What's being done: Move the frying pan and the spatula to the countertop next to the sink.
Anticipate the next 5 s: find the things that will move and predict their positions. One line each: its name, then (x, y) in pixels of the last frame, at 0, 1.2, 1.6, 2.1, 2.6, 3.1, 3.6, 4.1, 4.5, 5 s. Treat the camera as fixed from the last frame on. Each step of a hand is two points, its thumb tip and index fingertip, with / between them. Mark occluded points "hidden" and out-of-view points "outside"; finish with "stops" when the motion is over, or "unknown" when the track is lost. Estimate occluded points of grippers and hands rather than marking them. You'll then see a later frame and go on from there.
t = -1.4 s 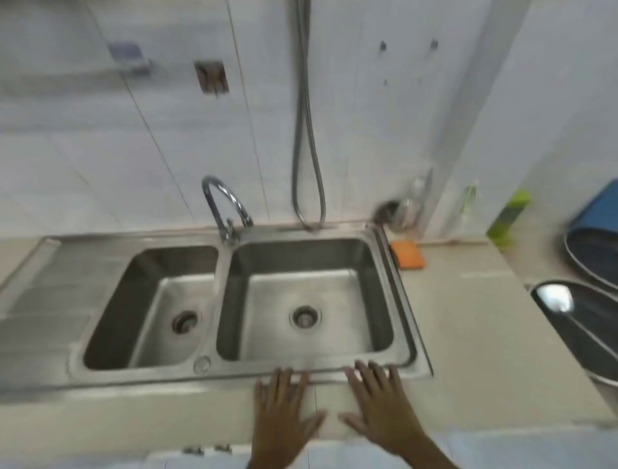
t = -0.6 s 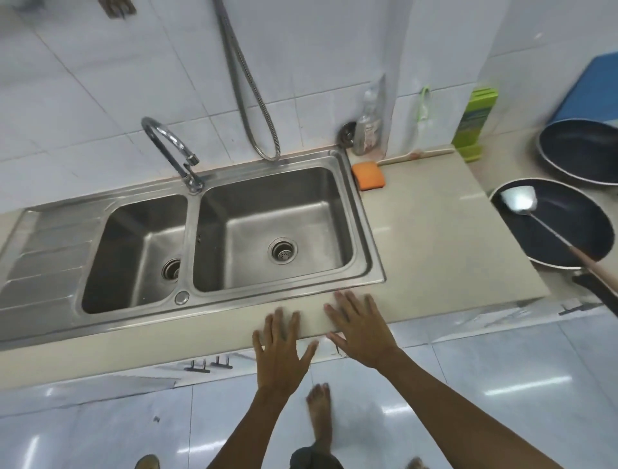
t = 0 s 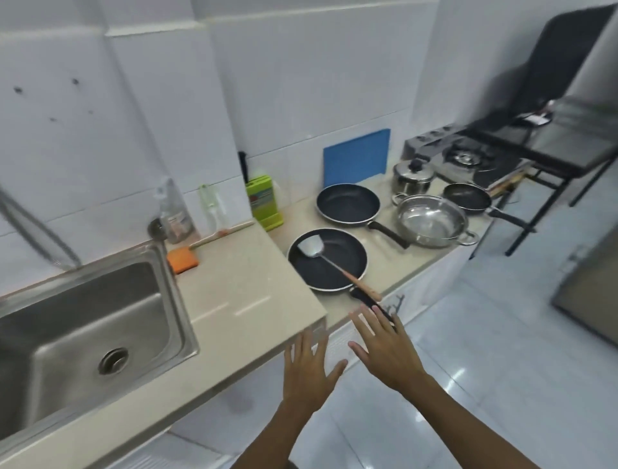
large black frying pan: (327, 260) (332, 253) (336, 246) (340, 239) (312, 211) (109, 328) outside hidden hidden hidden
metal spatula with wooden handle: (338, 268) (339, 272) (343, 266) (345, 256) (316, 230) (127, 346) outside hidden hidden hidden
large black frying pan: (348, 204) (348, 204) (348, 206) (351, 196) (362, 142) (212, 206) outside outside outside outside
left hand: (346, 362)/(327, 343) (370, 298)/(385, 307) (371, 292)/(390, 299) (370, 285)/(392, 295) (338, 266)/(362, 285) (169, 410)/(216, 411) outside unknown
right hand: (352, 346)/(356, 322) (393, 242)/(400, 231) (382, 234)/(384, 236) (384, 211)/(389, 218) (402, 172)/(405, 183) (275, 238)/(285, 254) outside outside outside outside

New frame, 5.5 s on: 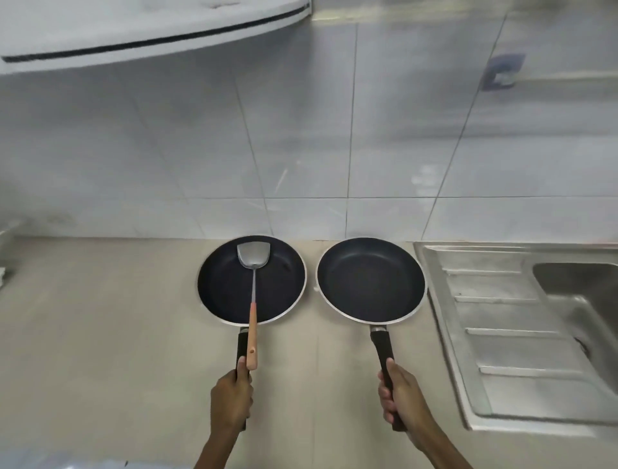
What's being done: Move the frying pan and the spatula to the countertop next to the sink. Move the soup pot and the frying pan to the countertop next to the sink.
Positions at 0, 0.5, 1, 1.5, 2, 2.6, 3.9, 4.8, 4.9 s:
large black frying pan: (252, 280) (263, 280) (267, 273) (267, 270) (266, 267) (251, 259) stops
metal spatula with wooden handle: (253, 302) (260, 298) (263, 292) (263, 290) (261, 287) (251, 281) stops
large black frying pan: (371, 280) (367, 280) (365, 274) (365, 272) (365, 270) (352, 265) stops
left hand: (239, 358)/(251, 390) (232, 347)/(240, 379) (236, 334)/(242, 364) (238, 330)/(240, 359) (231, 347)/(236, 381) outside unknown
right hand: (386, 360)/(379, 381) (362, 354)/(353, 375) (357, 342)/(349, 365) (356, 336)/(350, 362) (356, 347)/(351, 371) outside unknown

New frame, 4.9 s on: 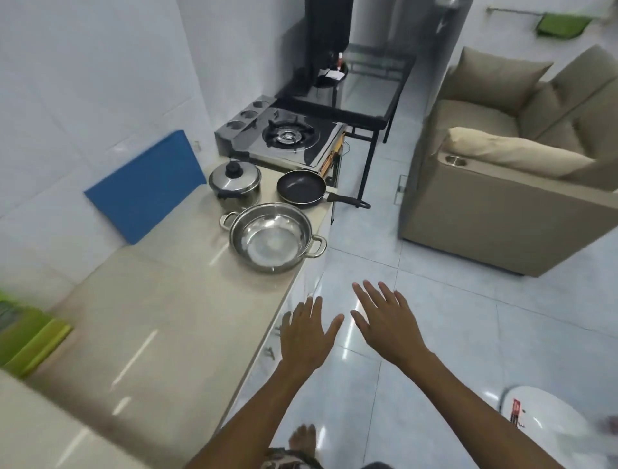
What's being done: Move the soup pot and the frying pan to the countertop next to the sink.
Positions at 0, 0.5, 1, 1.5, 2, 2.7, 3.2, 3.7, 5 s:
open steel soup pot: (271, 237) (271, 237) (273, 235) (272, 245) (184, 406) hidden hidden hidden hidden
small black frying pan: (301, 188) (301, 188) (303, 187) (301, 188) (218, 260) outside hidden hidden hidden
left hand: (339, 316)/(317, 298) (306, 238)/(314, 256) (310, 238)/(310, 234) (310, 250)/(307, 260) (268, 421)/(263, 423) unknown
right hand: (354, 311)/(357, 289) (342, 203)/(342, 192) (337, 193)/(335, 192) (337, 193)/(332, 193) (286, 265)/(276, 268) outside unknown

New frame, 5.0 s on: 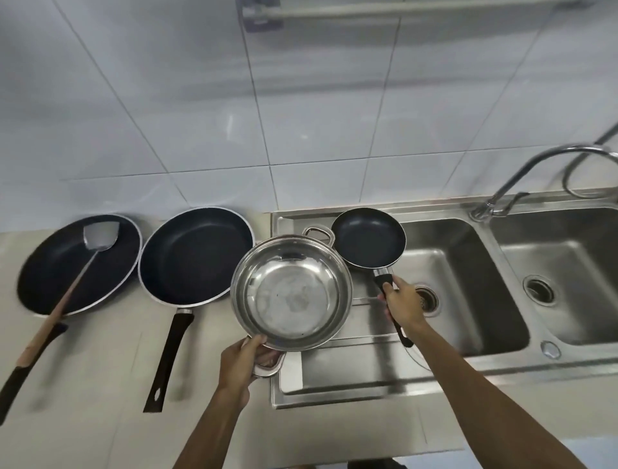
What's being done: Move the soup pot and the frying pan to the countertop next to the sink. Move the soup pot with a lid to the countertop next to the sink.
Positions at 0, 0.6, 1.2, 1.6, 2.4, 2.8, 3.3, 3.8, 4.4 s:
open steel soup pot: (292, 292) (296, 280) (297, 276) (299, 275) (292, 272) stops
small black frying pan: (368, 238) (362, 229) (362, 227) stops
left hand: (266, 339)/(269, 343) (275, 317)/(275, 322) (275, 311)/(276, 314) (278, 315)/(278, 317) (307, 403)/(311, 411) outside/(442, 432) outside outside outside
right hand: (389, 286)/(383, 281) (381, 274)/(376, 274) (378, 272)/(378, 268) (381, 283)/(381, 284) (410, 382)/(411, 361) outside/(510, 449) outside outside outside

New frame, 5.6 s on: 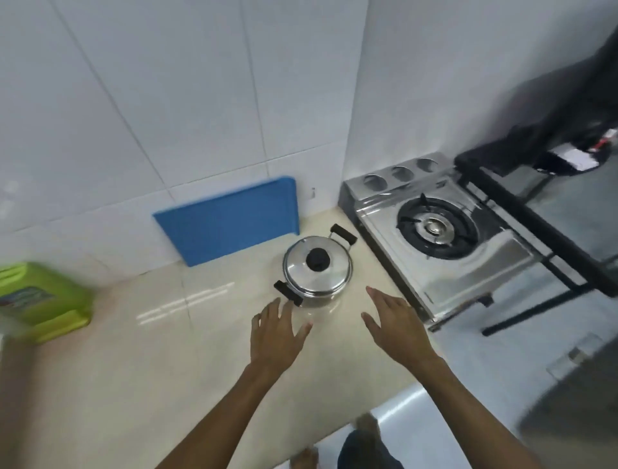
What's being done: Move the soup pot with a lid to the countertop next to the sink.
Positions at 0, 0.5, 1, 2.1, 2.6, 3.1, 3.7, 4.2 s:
steel pot with lid and black handles: (318, 269) (315, 270) (313, 272) outside hidden hidden hidden hidden
left hand: (308, 321)/(291, 303) (286, 288)/(270, 284) (289, 292)/(285, 292) unknown
right hand: (364, 315)/(371, 290) (346, 230)/(345, 226) (338, 231)/(334, 227) outside unknown

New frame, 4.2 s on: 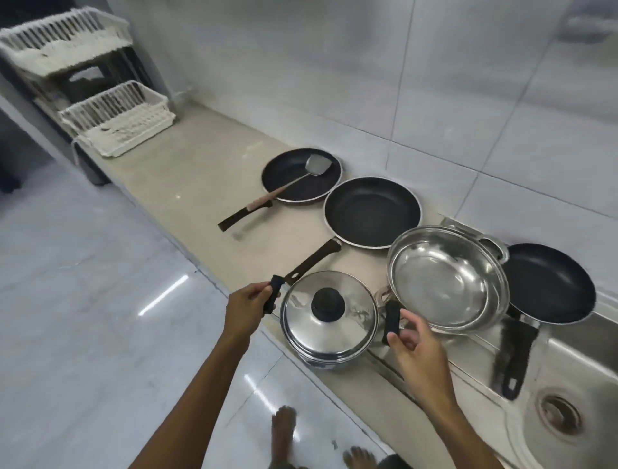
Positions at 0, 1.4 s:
steel pot with lid and black handles: (328, 317) (323, 283)
left hand: (268, 290)/(273, 288) (289, 245)/(293, 244)
right hand: (389, 335)/(397, 311) (363, 323)/(384, 309)

